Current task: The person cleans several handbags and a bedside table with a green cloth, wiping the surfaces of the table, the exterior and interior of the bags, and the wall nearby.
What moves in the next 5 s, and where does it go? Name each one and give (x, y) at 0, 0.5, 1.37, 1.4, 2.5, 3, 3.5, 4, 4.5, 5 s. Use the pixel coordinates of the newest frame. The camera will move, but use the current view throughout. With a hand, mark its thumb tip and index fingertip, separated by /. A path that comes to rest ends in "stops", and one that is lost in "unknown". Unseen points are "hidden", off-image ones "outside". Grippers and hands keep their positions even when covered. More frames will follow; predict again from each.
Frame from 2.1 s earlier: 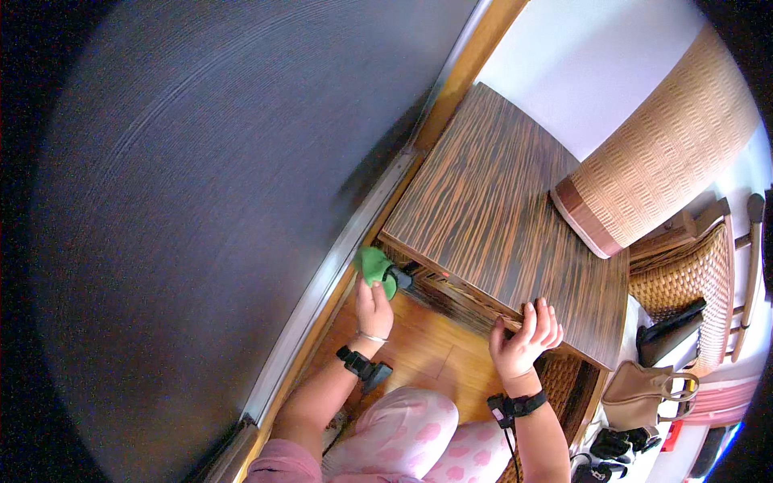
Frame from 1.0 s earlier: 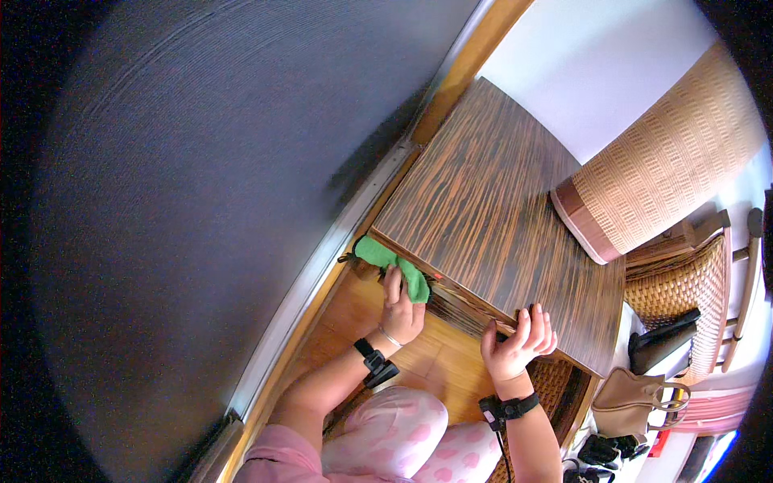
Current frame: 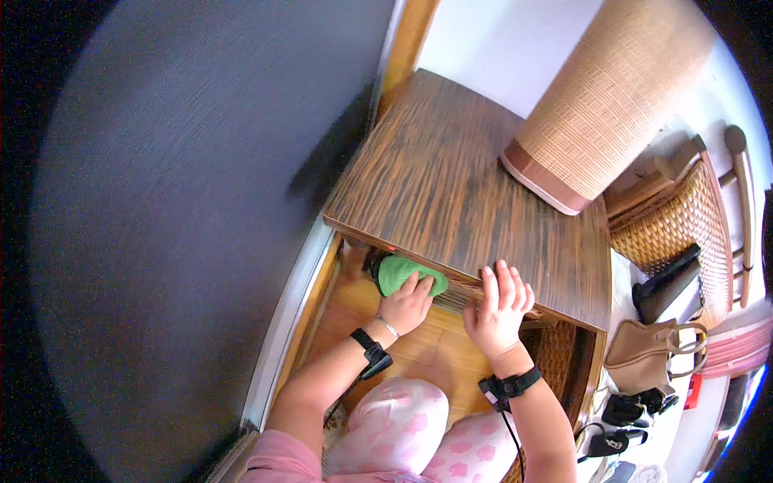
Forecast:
green and gray cleaning cloth: (405, 275) (465, 298) (505, 318) (505, 318) (486, 291) (563, 326) (519, 301) (525, 322) (506, 307) (522, 321)
left hand: (429, 300)/(430, 281) (462, 323)/(483, 303) (449, 286)/(462, 250) (447, 285)/(461, 249) (447, 278)/(450, 250) stops
right hand: (477, 303)/(482, 270) (486, 346)/(479, 320) (503, 325)/(508, 303) (503, 325)/(508, 307) (473, 305)/(480, 276) (556, 327)/(586, 314) (486, 317)/(522, 294) (520, 309)/(551, 303) (482, 304)/(511, 307) (520, 309)/(535, 311)

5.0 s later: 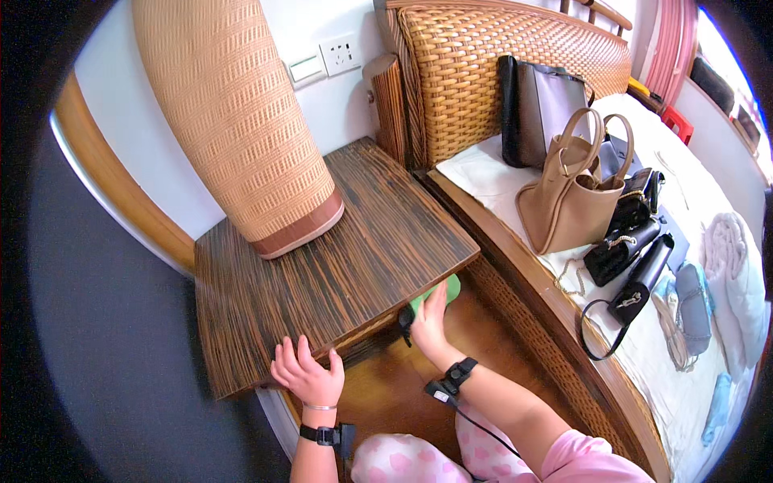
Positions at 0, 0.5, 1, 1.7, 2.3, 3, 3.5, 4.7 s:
green and gray cleaning cloth: (431, 299) (401, 318) (396, 328) (453, 284) (434, 297) (445, 295) (437, 301) (342, 386)
left hand: (326, 352)/(297, 337) (324, 352)/(295, 337) (323, 351)/(296, 338) (319, 354)/(292, 342) (318, 353)/(290, 340) (324, 352)/(297, 340) (331, 349)/(305, 337) (339, 391)/(334, 388)
right hand: (415, 297)/(436, 279) (383, 330)/(413, 307) (400, 326)/(424, 299) (426, 279)/(424, 275) (444, 279)/(430, 283) (451, 287)/(436, 289) (432, 302)/(427, 303) (353, 388)/(348, 376)

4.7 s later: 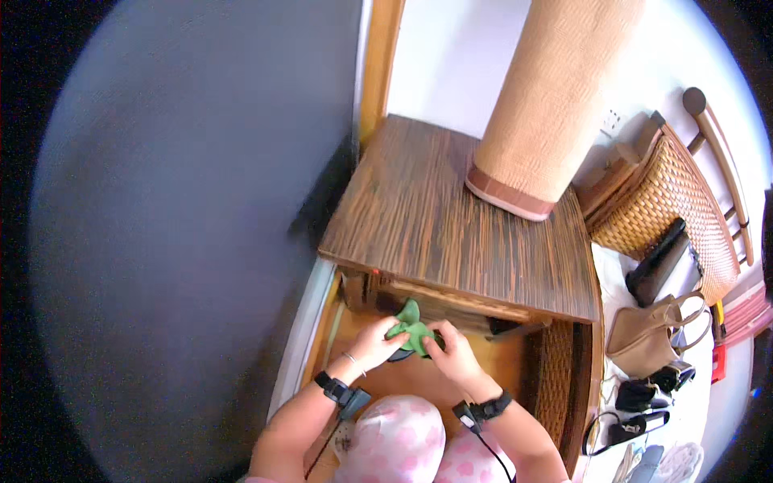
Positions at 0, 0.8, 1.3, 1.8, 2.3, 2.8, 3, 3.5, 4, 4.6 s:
green and gray cleaning cloth: (412, 332) (363, 280) (366, 304) (373, 300) (370, 302) (376, 297) (407, 303) (463, 316) (465, 317) (441, 311)
left hand: (405, 334)/(397, 327) (370, 287)/(365, 276) (374, 310)/(370, 303) (392, 310)/(375, 298) (380, 309)/(370, 305) (392, 306)/(380, 299) (425, 311)/(414, 305) (476, 325)/(468, 320) (457, 327)/(458, 321) (436, 324)/(436, 305)
right hand: (425, 341)/(429, 329) (482, 305)/(499, 279) (480, 305)/(498, 280) (482, 307)/(499, 281) (478, 305)/(492, 282) (498, 325)/(503, 295) (548, 324)/(567, 297) (538, 329)/(563, 298) unknown

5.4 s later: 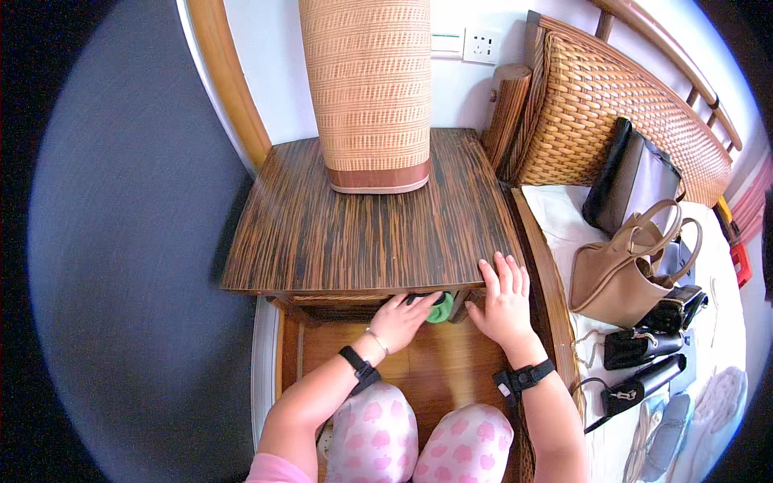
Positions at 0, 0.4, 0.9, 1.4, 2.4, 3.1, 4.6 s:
green and gray cleaning cloth: (432, 307) (347, 314) (375, 311) (398, 311) (392, 312) (411, 314) (331, 315)
left hand: (416, 321)/(424, 309) (339, 324)/(342, 308) (360, 323)/(360, 307) (387, 322)/(392, 310) (376, 323)/(382, 314) (387, 322)/(404, 311) (326, 329)/(330, 315)

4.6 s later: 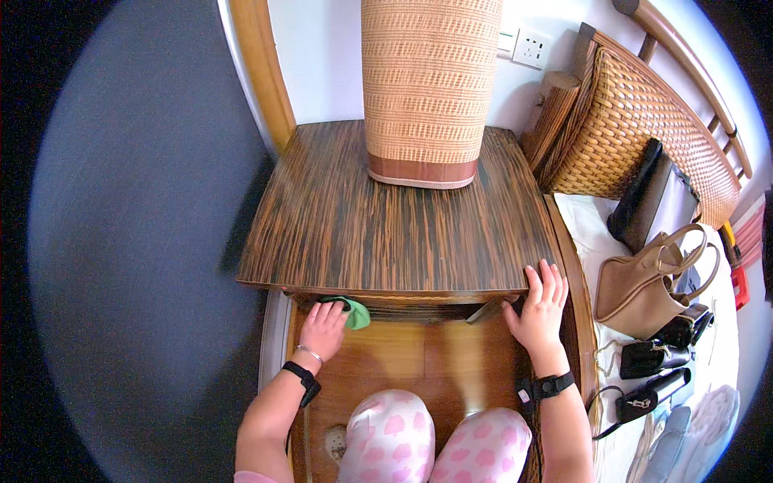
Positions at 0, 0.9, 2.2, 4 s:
green and gray cleaning cloth: (348, 313) (258, 311) (490, 271) (488, 306)
left hand: (341, 327)/(346, 313) (220, 290)/(240, 292) (506, 300)/(517, 275) (468, 284)/(474, 243)

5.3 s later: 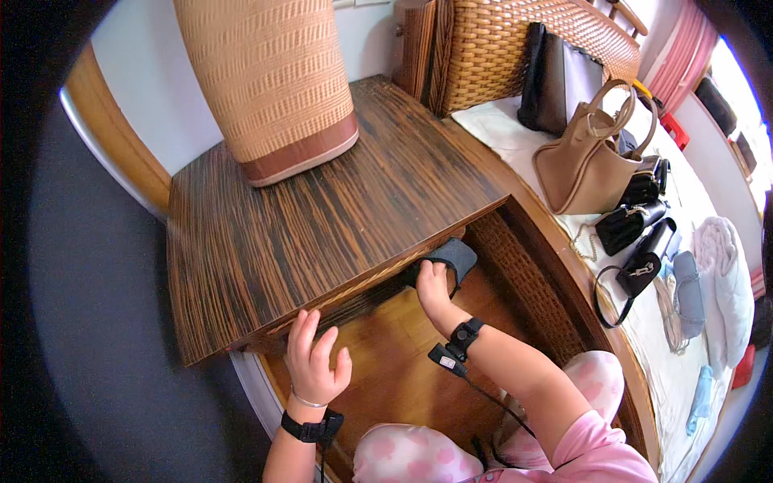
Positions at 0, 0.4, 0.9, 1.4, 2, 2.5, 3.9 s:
green and gray cleaning cloth: (447, 258) (423, 279) (374, 313) (374, 305) (351, 332) (273, 370) (304, 323)
left hand: (341, 347)/(334, 328) (332, 377)/(321, 359) (344, 391)/(331, 372) (348, 371)/(326, 351) (365, 362)/(340, 346) (276, 373)/(275, 366) (334, 320)/(317, 318)
right hand: (426, 260)/(424, 264) (415, 291)/(423, 294) (380, 322)/(386, 314) (383, 328)/(370, 306) (380, 352)/(357, 339) (377, 329)/(353, 316) (394, 307)/(376, 289)

